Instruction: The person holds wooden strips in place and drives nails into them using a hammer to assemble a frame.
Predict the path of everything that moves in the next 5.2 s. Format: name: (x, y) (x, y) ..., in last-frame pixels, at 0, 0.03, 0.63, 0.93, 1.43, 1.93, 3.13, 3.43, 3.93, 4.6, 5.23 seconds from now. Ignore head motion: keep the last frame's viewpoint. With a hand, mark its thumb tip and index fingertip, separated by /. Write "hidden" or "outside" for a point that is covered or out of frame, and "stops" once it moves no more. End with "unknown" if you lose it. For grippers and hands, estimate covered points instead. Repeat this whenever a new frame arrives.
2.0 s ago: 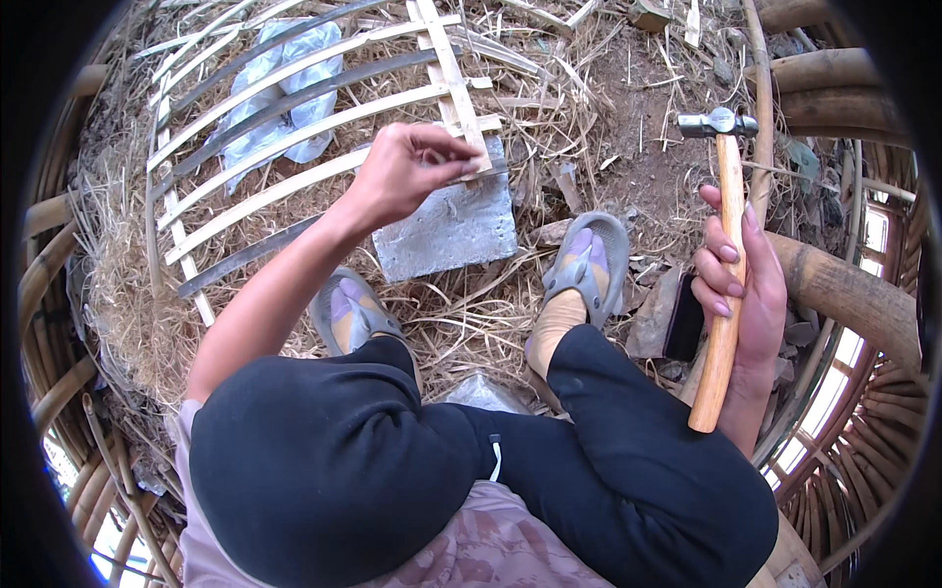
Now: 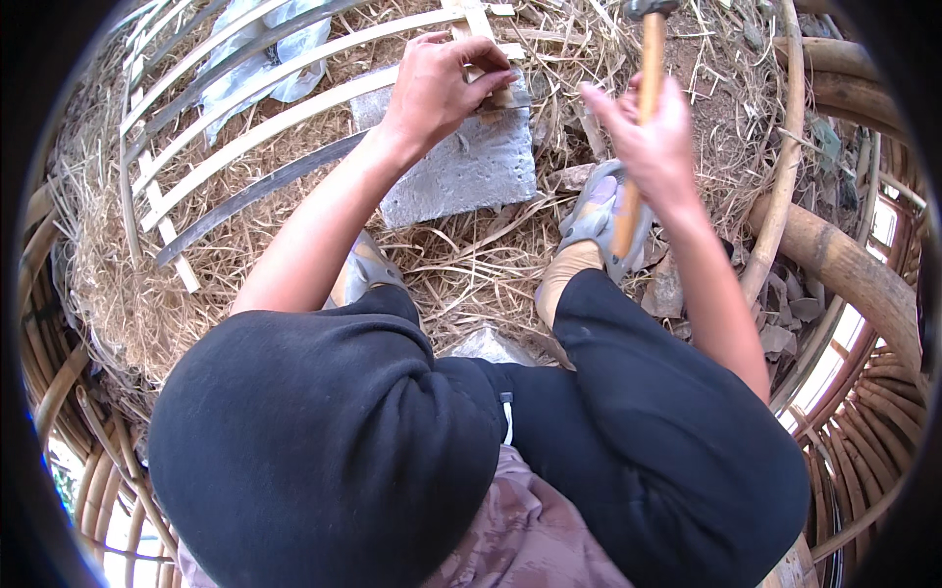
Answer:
wooden-handled ball-peen hammer: (646, 110) (631, 106) (585, 121) (584, 108) (577, 114) (570, 111) (565, 117) (568, 116) (567, 117) (565, 115) (572, 120)
lattice frame of wooden strips: (280, 88) (280, 89) (293, 95) (293, 94) (297, 86) (294, 85) (297, 79) (299, 81) (298, 80) (298, 71) (300, 70)
left hand: (512, 78)/(503, 65) (513, 78)/(504, 64) (484, 98)/(484, 87) (479, 121)/(478, 113) (478, 105)/(476, 97) (491, 86)/(495, 69) (510, 90)/(509, 77) (513, 90)/(508, 78) (513, 88)/(514, 71) (510, 87)/(516, 71) (456, 60)/(460, 51)
right hand: (586, 90)/(622, 93) (568, 88)/(612, 91) (534, 106)/(572, 101) (529, 110)/(564, 92) (521, 94)/(561, 99) (514, 96)/(555, 95) stops

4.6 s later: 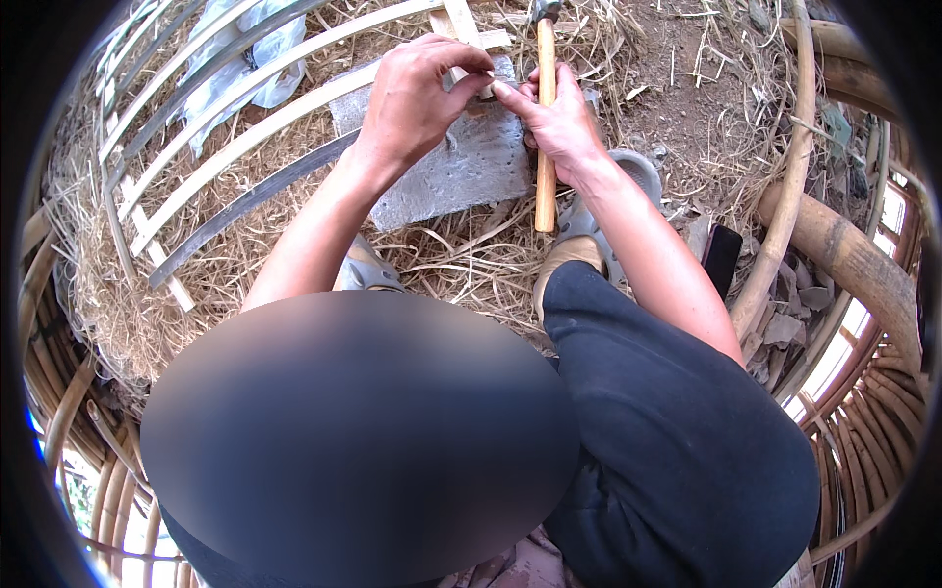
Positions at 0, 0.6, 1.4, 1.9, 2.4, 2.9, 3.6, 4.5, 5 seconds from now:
wooden-handled ball-peen hammer: (548, 103) (555, 108) (550, 82) (529, 63) (525, 72) (527, 82) stops
lattice frame of wooden strips: (262, 85) (264, 84) (249, 70) (239, 65) (234, 74) (236, 83) (245, 68) (244, 75) (243, 78)
left hand: (483, 79)/(488, 61) (422, 56)/(425, 46) (373, 9)/(354, 18) (380, 3)/(359, 12) (445, 36)/(438, 26) (457, 48)/(452, 38) (448, 49)/(458, 32) (460, 59)/(460, 49) (457, 57)/(455, 46)
right hand: (492, 87)/(529, 79) (494, 90)/(533, 85) (490, 59)/(526, 55) (472, 40)/(505, 41) (468, 56)/(503, 52) (471, 67)/(504, 63) stops

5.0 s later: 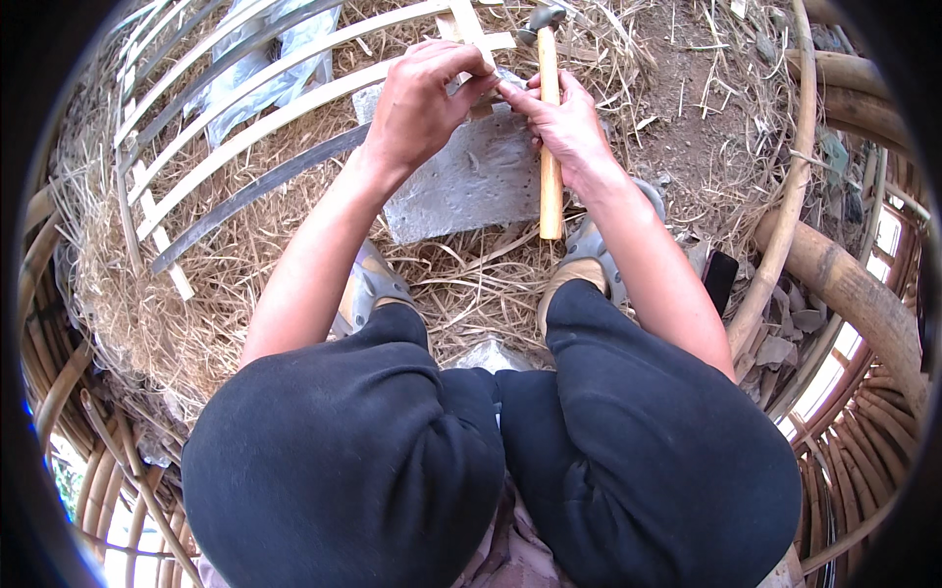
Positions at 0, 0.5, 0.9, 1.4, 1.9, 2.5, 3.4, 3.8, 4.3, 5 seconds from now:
small metal nail: hidden hidden hidden (496, 73) (492, 53) (483, 49) (468, 42) (490, 69) stops
left hand: (485, 81)/(485, 70) (485, 78)/(485, 67) (490, 84)/(494, 68) (487, 78)/(496, 62) (482, 56)/(493, 43) (463, 48)/(473, 34) (476, 50)/(479, 30) (483, 70)/(491, 50) (486, 73)/(490, 59) (484, 77)/(487, 66)

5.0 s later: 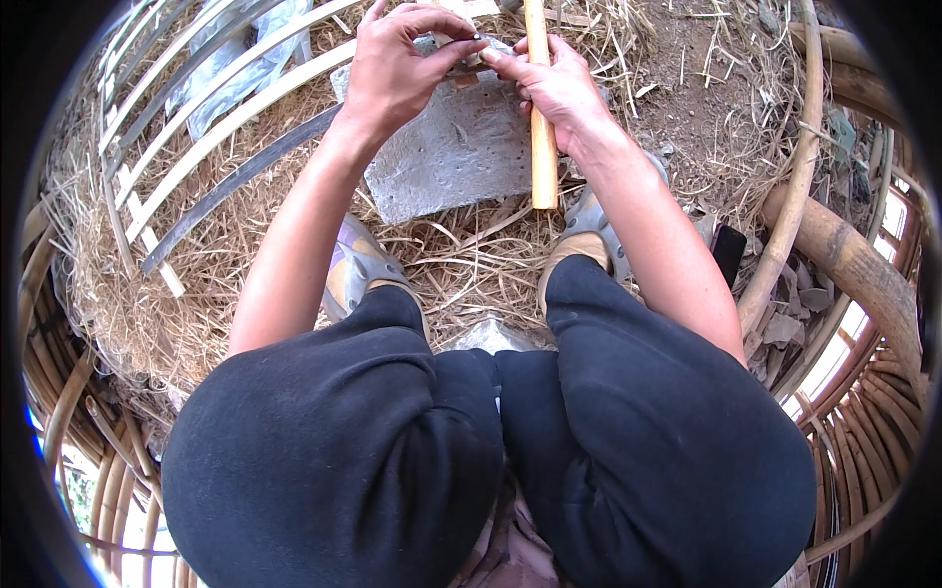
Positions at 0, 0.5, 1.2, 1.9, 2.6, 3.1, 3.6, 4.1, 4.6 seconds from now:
wooden-handled ball-peen hammer: (540, 79) (541, 79) (541, 75) (539, 75) (541, 77) (589, 79) (597, 81) (594, 81) (589, 89)
left hand: (470, 46)/(472, 34) (470, 46)/(471, 35) (479, 46)/(475, 38) (471, 45)/(470, 34) (472, 48)/(476, 43) (480, 53)/(477, 45) (484, 51)/(481, 43) (475, 55)/(474, 48) (493, 56)/(492, 50)
right hand: (481, 59)/(514, 52) (482, 59)/(516, 52) (483, 56)/(515, 52) (481, 58)/(517, 50) (482, 59)/(517, 52) (567, 36)/(559, 43) (584, 99)/(589, 90) (580, 101)/(592, 97) (579, 115)/(591, 111)

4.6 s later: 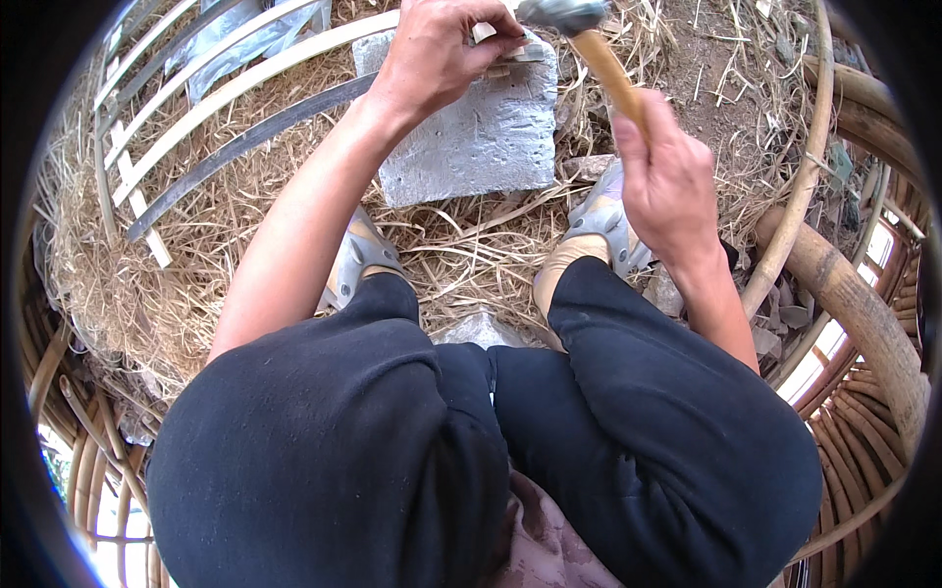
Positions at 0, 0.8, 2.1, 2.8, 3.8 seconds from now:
wooden-handled ball-peen hammer: (624, 94) (632, 87) (621, 87) (642, 87) (618, 94)
left hand: (528, 45)/(528, 39) (517, 34)/(514, 29) (510, 38)/(500, 33) (513, 43)/(509, 35) (504, 47)/(508, 37)
right hand: (611, 118)/(621, 115) (616, 98)/(623, 97) (610, 105)/(615, 95) (624, 108)/(633, 99) (606, 120)/(616, 109)

